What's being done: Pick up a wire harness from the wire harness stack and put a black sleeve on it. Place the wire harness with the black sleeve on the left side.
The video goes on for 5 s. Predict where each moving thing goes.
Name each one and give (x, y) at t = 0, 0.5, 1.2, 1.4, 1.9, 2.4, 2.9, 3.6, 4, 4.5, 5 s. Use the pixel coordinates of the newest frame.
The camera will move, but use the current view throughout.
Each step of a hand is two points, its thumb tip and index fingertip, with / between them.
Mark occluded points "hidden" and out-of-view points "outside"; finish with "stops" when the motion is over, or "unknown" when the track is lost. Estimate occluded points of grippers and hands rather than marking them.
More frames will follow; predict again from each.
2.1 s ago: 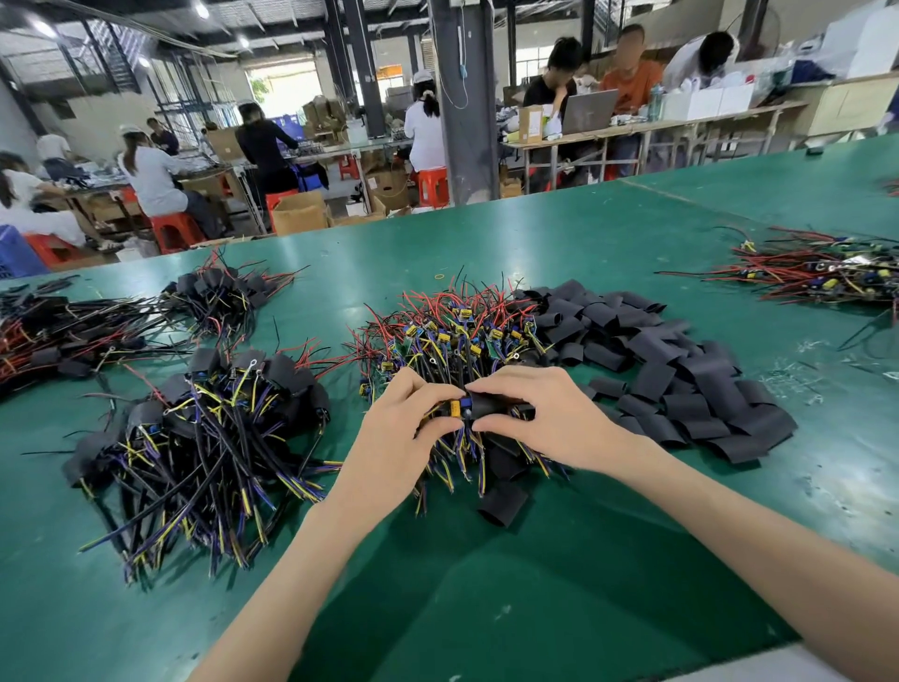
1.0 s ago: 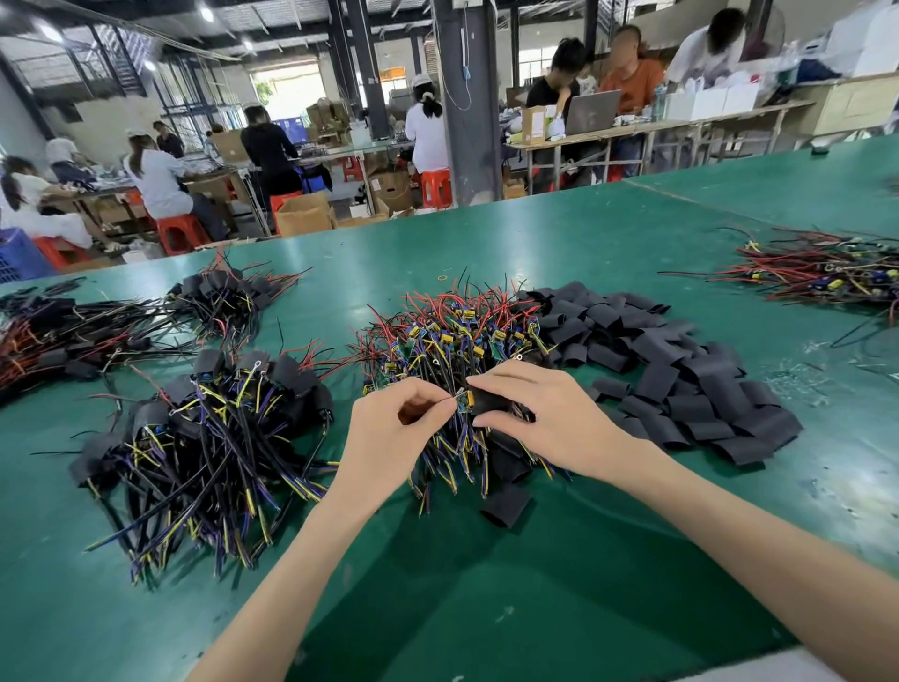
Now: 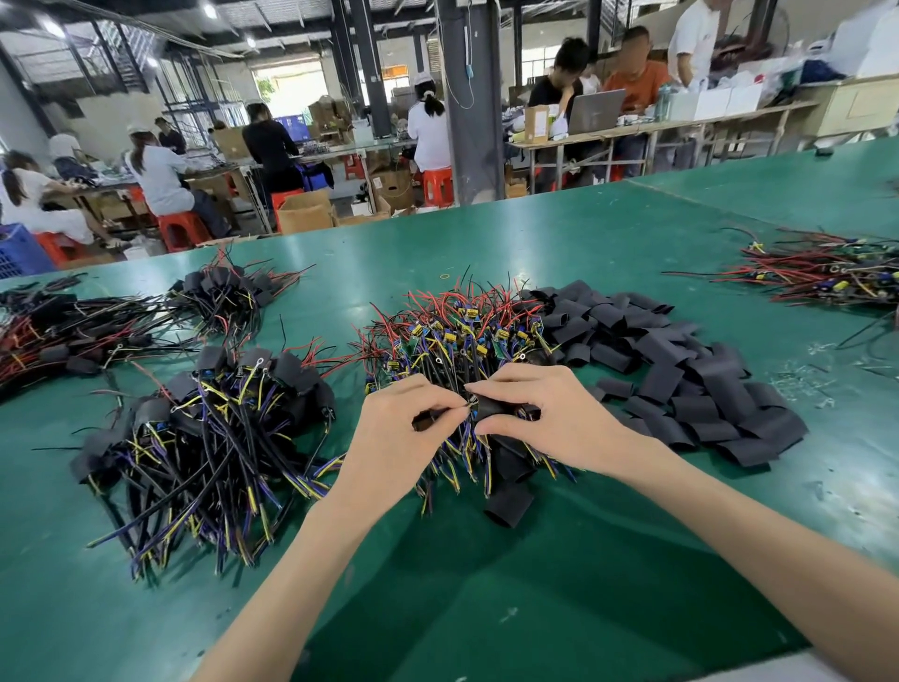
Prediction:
wire harness with small circuit board: (472, 404) (467, 396) (207, 370) (218, 372) hidden hidden hidden hidden hidden hidden hidden
black sleeve: (486, 406) (478, 394) (217, 361) (233, 366) hidden hidden hidden hidden hidden hidden hidden
wire harness with small circuit board: hidden hidden hidden hidden (460, 314) (467, 268) (427, 283) (430, 360) (428, 360) (437, 371) (450, 385)
black sleeve: hidden hidden hidden hidden (595, 348) (578, 334) (558, 337) (555, 347) (555, 348) (556, 346) (509, 369)
left hand: (460, 410)/(463, 410) (448, 399)/(448, 400) (203, 378)/(173, 363) (219, 381)/(228, 361) (462, 301)/(453, 301) (470, 266)/(463, 252) (442, 282)/(437, 271) (438, 362)/(439, 354) (433, 360)/(434, 354) (442, 368)/(444, 364) (433, 399)/(467, 346)
right hand: (472, 424)/(464, 382) (475, 408)/(469, 359) (602, 363)/(608, 352) (604, 365)/(610, 345) (604, 366)/(604, 338) (600, 358)/(585, 318) (565, 358)/(564, 318) (558, 366)/(543, 332) (562, 366)/(544, 332) (559, 359)/(546, 326) (538, 387)/(508, 348)

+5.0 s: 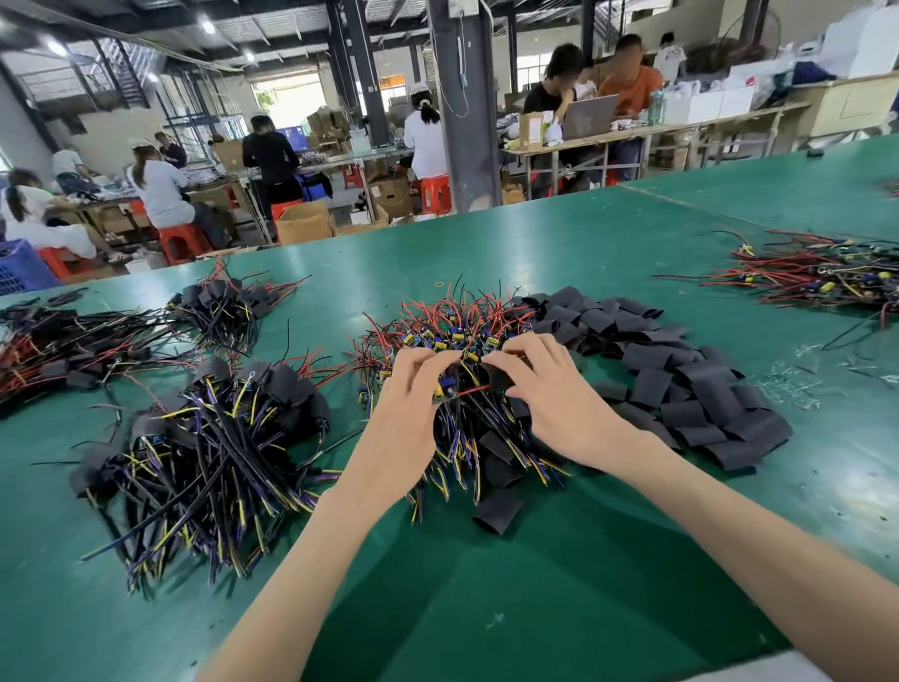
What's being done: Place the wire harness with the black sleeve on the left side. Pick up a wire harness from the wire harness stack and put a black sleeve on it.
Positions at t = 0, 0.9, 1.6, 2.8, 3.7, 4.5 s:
wire harness with small circuit board: (440, 394) (456, 402) (450, 402) (228, 301) (204, 378) (204, 378)
black sleeve: (499, 377) (484, 396) (477, 405) (257, 284) (205, 354) (205, 354)
left hand: (423, 408)/(455, 355) (465, 415)/(475, 365) (478, 432)/(457, 378) (231, 312)/(197, 299) (405, 320)/(408, 321) (412, 305)/(398, 310)
right hand: (527, 394)/(497, 356) (502, 406)/(475, 376) (497, 408)/(465, 388) (600, 368)/(607, 350) (586, 396)/(585, 370) (568, 362)/(557, 357)

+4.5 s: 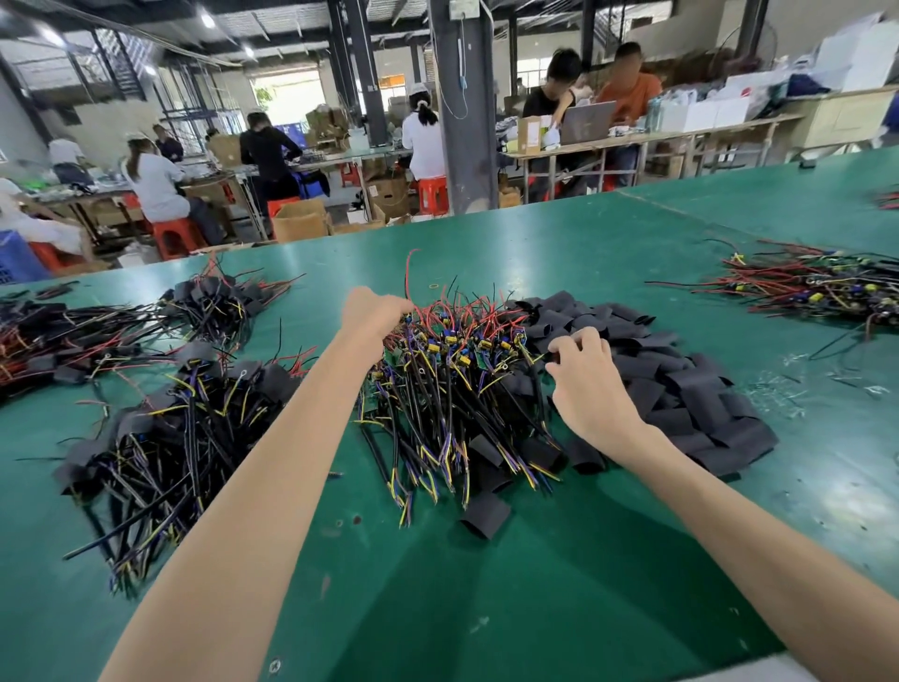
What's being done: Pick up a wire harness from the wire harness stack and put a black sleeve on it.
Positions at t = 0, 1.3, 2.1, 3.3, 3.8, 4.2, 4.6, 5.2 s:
wire harness with small circuit board: (402, 315) (408, 384) (397, 385) (439, 394) (410, 377) (411, 377) (413, 381) (455, 406)
black sleeve: (556, 347) (531, 361) (520, 360) (509, 375) (499, 382) (497, 380) (496, 384) (492, 402)
left hand: (405, 306)/(391, 312) (408, 385)/(417, 382) (397, 380)/(410, 394) (449, 392)/(458, 387) (420, 375)/(431, 371) (416, 377)/(429, 371) (416, 383)/(425, 374) (468, 417)/(472, 381)
right hand: (559, 367)/(548, 361) (527, 380)/(521, 333) (532, 369)/(513, 314) (504, 393)/(484, 352) (499, 400)/(484, 349) (499, 400)/(487, 343) (495, 404)/(487, 343) (480, 416)/(459, 373)

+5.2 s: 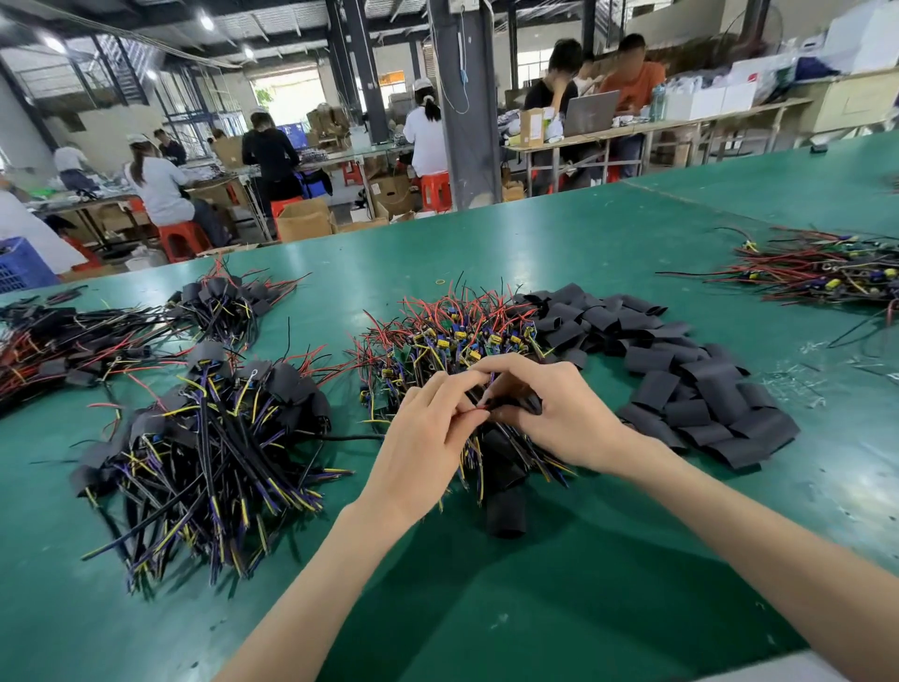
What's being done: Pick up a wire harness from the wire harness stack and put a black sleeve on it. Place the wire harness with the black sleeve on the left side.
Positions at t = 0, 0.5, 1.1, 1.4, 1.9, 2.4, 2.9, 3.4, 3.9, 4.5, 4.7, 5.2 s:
wire harness with small circuit board: (468, 401) (451, 390) (456, 397) (468, 391) (473, 401) (466, 407) (466, 403) (469, 405) (476, 401) (479, 399) (476, 398) (402, 335)
black sleeve: (506, 397) (531, 365) (514, 388) (503, 393) (502, 399) (480, 405) (477, 406) (479, 408) (488, 402) (489, 401) (488, 399) (412, 331)
left hand: (482, 412)/(485, 376) (441, 403)/(441, 405) (450, 396)/(458, 398) (464, 401)/(470, 385) (470, 408)/(482, 387) (474, 423)/(466, 403) (460, 409)/(462, 390) (465, 412)/(461, 396) (463, 402)/(461, 394) (466, 398)/(465, 379) (462, 397)/(461, 372) (371, 342)/(371, 345)
right hand: (494, 411)/(471, 367) (522, 371)/(515, 331) (506, 403)/(510, 375) (499, 408)/(511, 393) (495, 407)/(505, 390) (484, 417)/(497, 407) (482, 412)/(497, 403) (485, 413)/(494, 409) (482, 406)/(477, 395) (486, 404)/(477, 390) (482, 407)/(463, 383) (505, 363)/(505, 315)

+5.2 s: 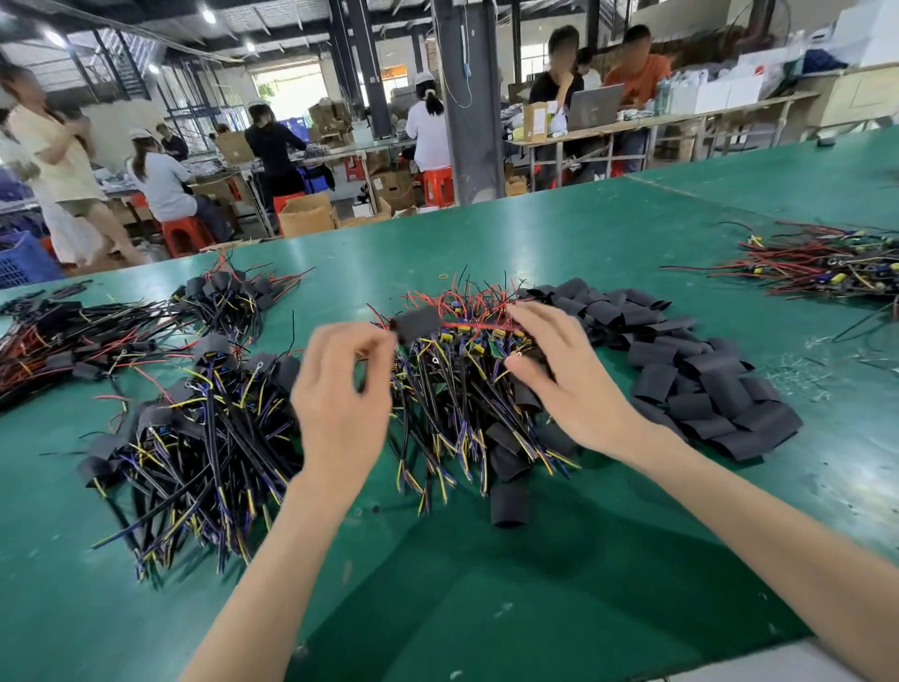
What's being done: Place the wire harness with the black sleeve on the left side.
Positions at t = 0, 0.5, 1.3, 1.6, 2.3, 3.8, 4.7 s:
wire harness with small circuit board: (407, 328) (210, 354) (211, 368) (211, 368) (211, 368) (211, 368) hidden
black sleeve: (417, 323) (226, 344) (209, 348) stops
wire harness with small circuit board: hidden hidden (438, 323) (444, 322) (432, 257) (395, 381) (397, 408)
black sleeve: hidden hidden (505, 436) (516, 404) (538, 368) (547, 344) (500, 416)
left hand: (376, 335)/(376, 337) (210, 364)/(196, 344) (442, 316)/(433, 316) (448, 321)/(425, 329) (411, 260)/(421, 259) (401, 376)/(396, 393) (404, 394)/(405, 365)
right hand: (510, 357)/(509, 308) (536, 353)/(550, 366) (485, 457)/(484, 418) (503, 404)/(490, 395) (513, 372)/(535, 371) (526, 358)/(535, 331) (476, 434)/(468, 413)

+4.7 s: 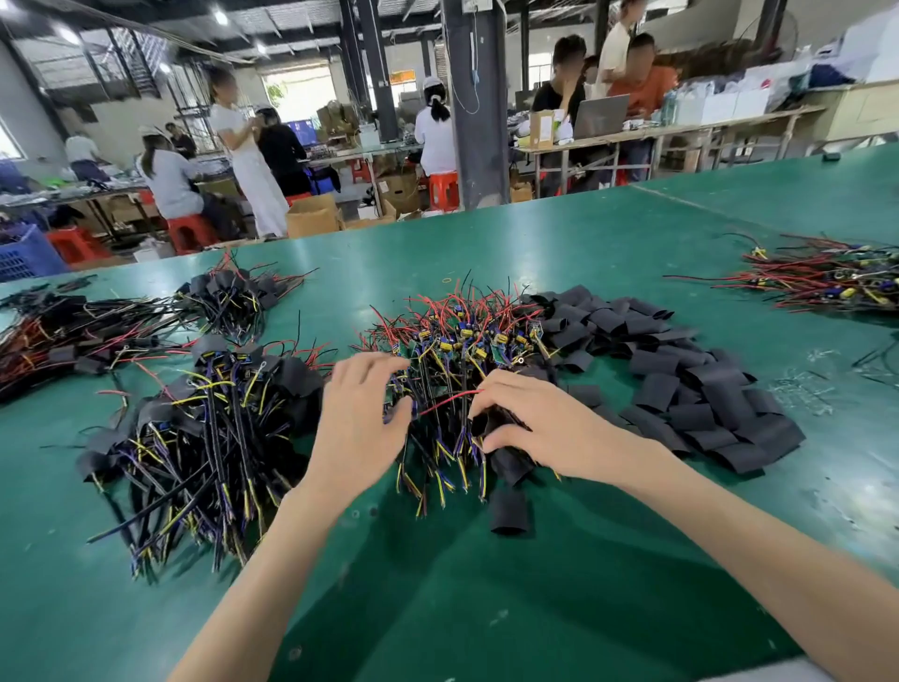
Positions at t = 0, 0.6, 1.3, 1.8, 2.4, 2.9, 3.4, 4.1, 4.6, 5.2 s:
wire harness with small circuit board: (398, 411) (421, 392) (443, 409) (438, 429) (455, 419) (467, 410) (464, 407) (467, 418) (469, 409) (469, 402)
black sleeve: (500, 422) (515, 381) (513, 393) (534, 378) (519, 387) (498, 406) (495, 406) (488, 415) (488, 409) (488, 401)
left hand: (405, 398)/(406, 368) (436, 391)/(445, 388) (453, 404)/(458, 399) (453, 448)/(431, 430) (440, 420)/(445, 429) (446, 401)/(454, 413) (443, 400)/(451, 401) (455, 406)/(457, 414) (458, 406)/(456, 412) (457, 404)/(464, 408)
right hand: (476, 439)/(468, 418) (496, 399)/(500, 366) (491, 413)/(489, 380) (511, 381)/(515, 379) (500, 409)/(500, 373) (482, 430)/(481, 392) (482, 424)/(477, 390) (475, 439)/(468, 395) (470, 426)/(478, 396) (475, 410)/(470, 388)

